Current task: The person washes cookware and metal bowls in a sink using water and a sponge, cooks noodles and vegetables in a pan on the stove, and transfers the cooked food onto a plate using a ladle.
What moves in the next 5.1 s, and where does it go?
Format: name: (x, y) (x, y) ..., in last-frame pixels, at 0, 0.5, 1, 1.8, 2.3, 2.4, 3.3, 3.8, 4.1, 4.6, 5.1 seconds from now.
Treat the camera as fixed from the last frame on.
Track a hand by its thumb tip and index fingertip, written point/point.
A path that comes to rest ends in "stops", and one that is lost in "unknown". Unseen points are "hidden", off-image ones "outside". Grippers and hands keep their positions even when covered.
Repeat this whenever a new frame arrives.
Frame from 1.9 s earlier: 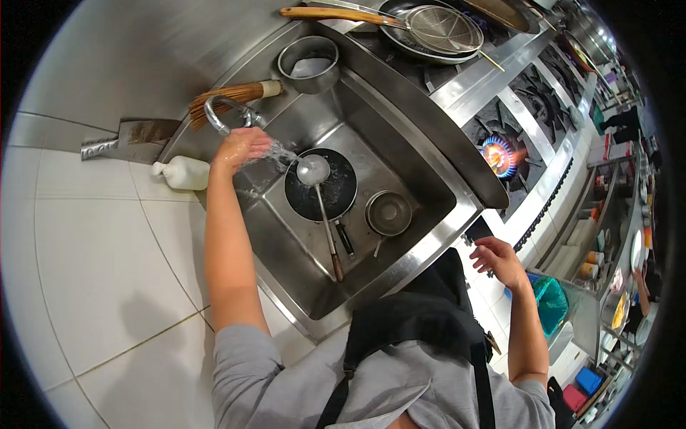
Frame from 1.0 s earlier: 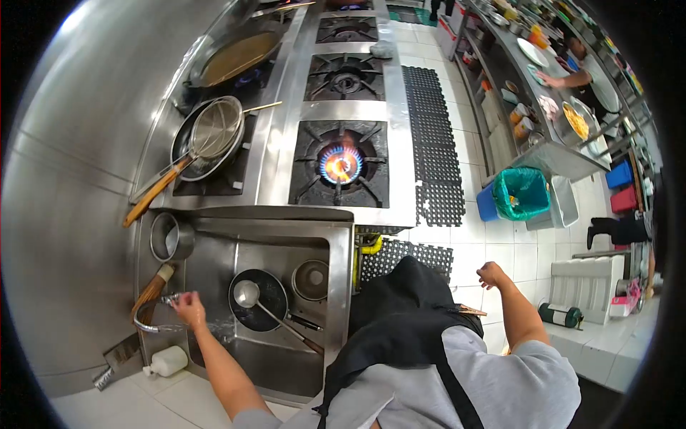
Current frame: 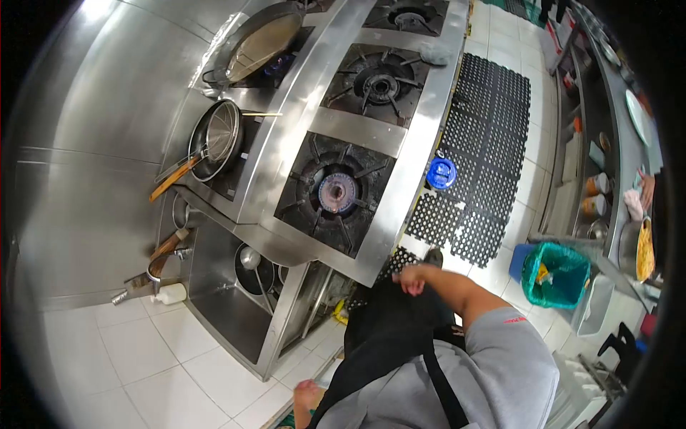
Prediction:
grey cleaning cloth: (435, 53) (435, 53) (435, 53) (422, 43) (369, 32) (392, 33) (423, 40) stops
left hand: (313, 385)/(311, 384) (363, 308)/(360, 314) (456, 239)/(448, 226) (431, 212)/(444, 220) (512, 180)/(516, 188) (516, 172)/(517, 178) (503, 41)/(506, 45) outside outside (468, 14)/(464, 28) (472, 6)/(475, 15)
right hand: (396, 278)/(405, 290) (487, 235)/(492, 237) (496, 243)/(499, 242) (424, 53)/(411, 42) (370, 38)/(358, 35) (397, 41)/(382, 36) outside outside outside outside outside

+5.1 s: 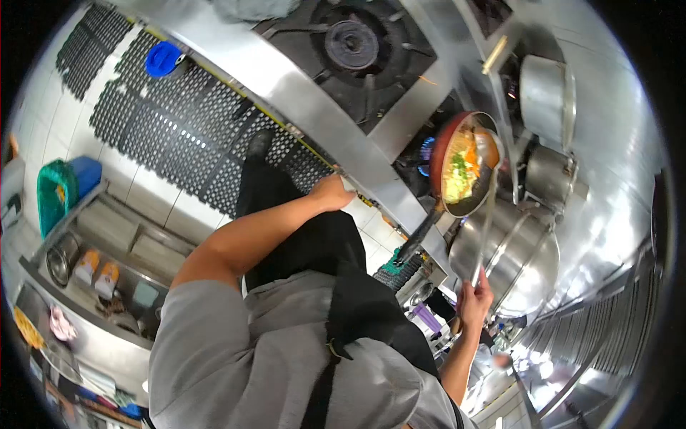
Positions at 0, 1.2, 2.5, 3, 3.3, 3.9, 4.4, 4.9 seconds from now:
steel ladle with light wooden grip: (488, 220) (471, 263) (480, 238) (480, 239) (475, 240) (487, 242) (478, 247) (476, 248)
red frying pan of noodles and vegetables: (465, 163) (476, 176) (480, 180) (482, 182) (484, 184) (488, 187) stops
left hand: (356, 192)/(341, 187) (433, 233)/(423, 236) (430, 228)/(418, 231) stops
right hand: (465, 279)/(478, 262) (460, 322)/(474, 307) (464, 286)/(472, 276) (457, 283)/(458, 275) (462, 296)/(475, 284) (467, 296)/(475, 285) (461, 307)/(461, 294) (461, 310)/(468, 294)

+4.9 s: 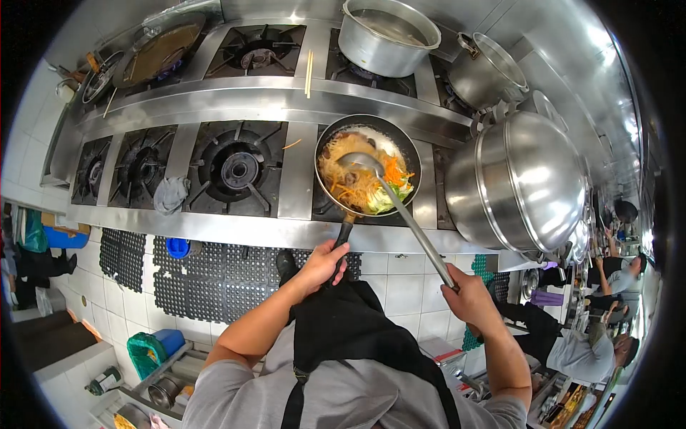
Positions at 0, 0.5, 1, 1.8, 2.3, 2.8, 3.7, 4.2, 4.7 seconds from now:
steel ladle with light wooden grip: (409, 220) (412, 198) (432, 195) (442, 224) (430, 223) (435, 228) (397, 231) (404, 227) (390, 194)
red frying pan of noodles and vegetables: (368, 166) (368, 166) (367, 166) (385, 166) (385, 166) (385, 166) (370, 165) stops
left hand: (348, 242)/(347, 250) (347, 241)/(347, 250) (341, 241)/(332, 242) (370, 148)/(367, 148) (400, 162)/(398, 162) outside/(466, 427) (357, 244)/(357, 247) stops
right hand: (447, 288)/(448, 266) (439, 246)/(437, 229) (458, 260)/(462, 240) (441, 293)/(445, 278) (435, 293)/(437, 276) (440, 291)/(440, 278) (429, 299)/(427, 278) (442, 298)/(441, 282) (435, 258)/(435, 231)

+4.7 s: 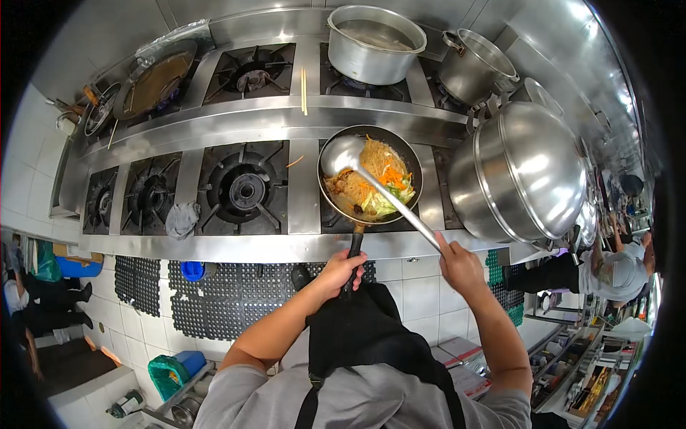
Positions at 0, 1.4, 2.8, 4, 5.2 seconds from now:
steel ladle with dark wooden grip: hidden hidden hidden (37, 197) (61, 156)
red frying pan of noodles and vegetables: (370, 175) (316, 320) hidden hidden hidden
left hand: (367, 255)/(363, 256) (295, 400)/(297, 400) (183, 377)/(187, 377) (58, 262)/(60, 262) (71, 181)/(70, 182)
right hand: (443, 258)/(440, 232) (299, 353)/(284, 343) (94, 319)/(92, 315) (42, 221)/(43, 218) (72, 126)/(75, 130)

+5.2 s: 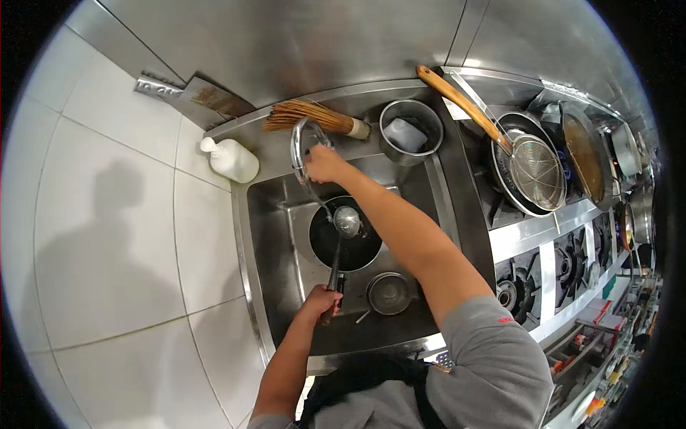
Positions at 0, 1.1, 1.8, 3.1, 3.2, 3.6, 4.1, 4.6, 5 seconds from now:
black wok with yellowish underside: (345, 235) (345, 235) (345, 235) (345, 235) (345, 235) (345, 235) (345, 235) (346, 226) (359, 204)
steel ladle with dark wooden grip: (338, 257) (321, 297) (320, 303) (323, 292) (316, 288) (277, 218) (270, 225) stops
grey and green sponge: (405, 134) (362, 152) (318, 202) (308, 196) (329, 184) (404, 128) (412, 129) (412, 129) (403, 121)
left hand: (341, 292)/(338, 295) (334, 353)/(328, 349) (324, 368)/(317, 362) (315, 346)/(300, 345) (314, 347)/(300, 347) (284, 266)/(276, 271) (290, 256)/(275, 239) (356, 275)/(351, 283) (339, 180)/(346, 187)
right hand: (298, 162)/(314, 172) (366, 162)/(368, 136) (324, 203)/(320, 195) (307, 192)/(311, 186) (323, 181)/(328, 176) (398, 128)/(404, 116) (301, 196)/(301, 195) (342, 180)/(338, 179) (398, 125)/(416, 107)

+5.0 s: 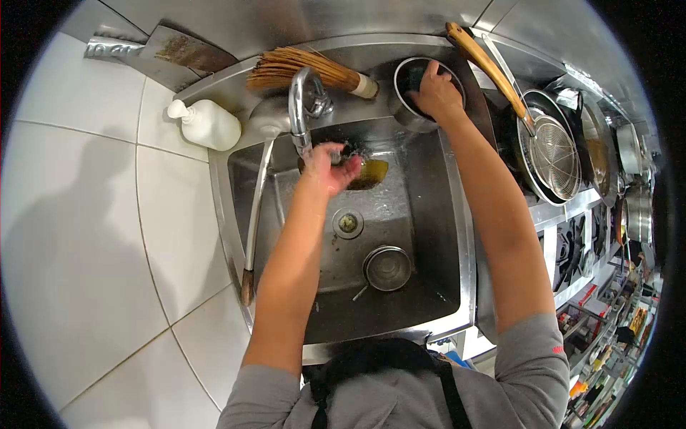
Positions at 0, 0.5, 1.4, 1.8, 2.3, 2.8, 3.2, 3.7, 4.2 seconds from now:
black wok with yellowish underside: (359, 172) (339, 222) (345, 237) (316, 255) (339, 254) (305, 305) (270, 323) (245, 381) (344, 388)
steel ladle with dark wooden grip: (257, 198) (257, 198) (257, 198) (257, 198) (257, 198) (257, 198) (257, 198) (288, 241) (397, 374)
grey and green sponge: (418, 82) (368, 155) (300, 249) (390, 177) (429, 79) (434, 89) stops
left hand: (340, 146)/(347, 153) (345, 285)/(336, 290) (343, 317)/(336, 318) (315, 335)/(305, 334) (341, 341)/(332, 340) (301, 379)/(294, 377) (297, 399)/(286, 400) (303, 425)/outside (340, 428)/(333, 428)
right hand: (413, 86)/(434, 68) (383, 174)/(389, 161) (304, 253)/(299, 241) (409, 176)/(395, 164) (447, 68)/(450, 52) (277, 125)/(272, 107) (324, 223)/(335, 203) (283, 275)/(281, 274) (405, 388)/(409, 380)

